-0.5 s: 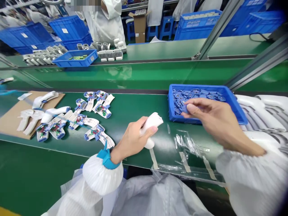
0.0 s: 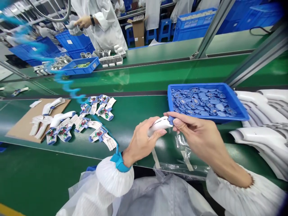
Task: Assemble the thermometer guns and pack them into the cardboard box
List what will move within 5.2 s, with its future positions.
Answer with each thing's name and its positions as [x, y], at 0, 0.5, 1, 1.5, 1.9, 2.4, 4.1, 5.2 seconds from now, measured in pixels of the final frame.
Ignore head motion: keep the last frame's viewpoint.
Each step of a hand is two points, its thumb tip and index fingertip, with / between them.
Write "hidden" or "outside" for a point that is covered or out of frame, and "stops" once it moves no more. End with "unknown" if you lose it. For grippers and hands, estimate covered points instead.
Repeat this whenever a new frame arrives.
white thermometer gun: [160, 125] [166, 127] [164, 141] [154, 138] [148, 134] [140, 84] stops
small blue plastic cap: [171, 121] hidden hidden hidden [141, 130] hidden hidden hidden
thermometer half shell with circuit board: [103, 136] [103, 136] [103, 136] [103, 136] [103, 136] [100, 136] [165, 139] hidden
left hand: [165, 129]/[163, 121] [168, 130]/[165, 128] [156, 121]/[152, 134] [146, 114]/[146, 127] [149, 136]/[147, 129] [97, 83]/[94, 87] [174, 135]/[172, 136] [170, 149]/[168, 145]
right hand: [174, 119]/[166, 114] [173, 125]/[167, 121] [164, 142]/[162, 142] [152, 141]/[152, 143] [159, 139]/[158, 135] [107, 141]/[110, 138] unknown

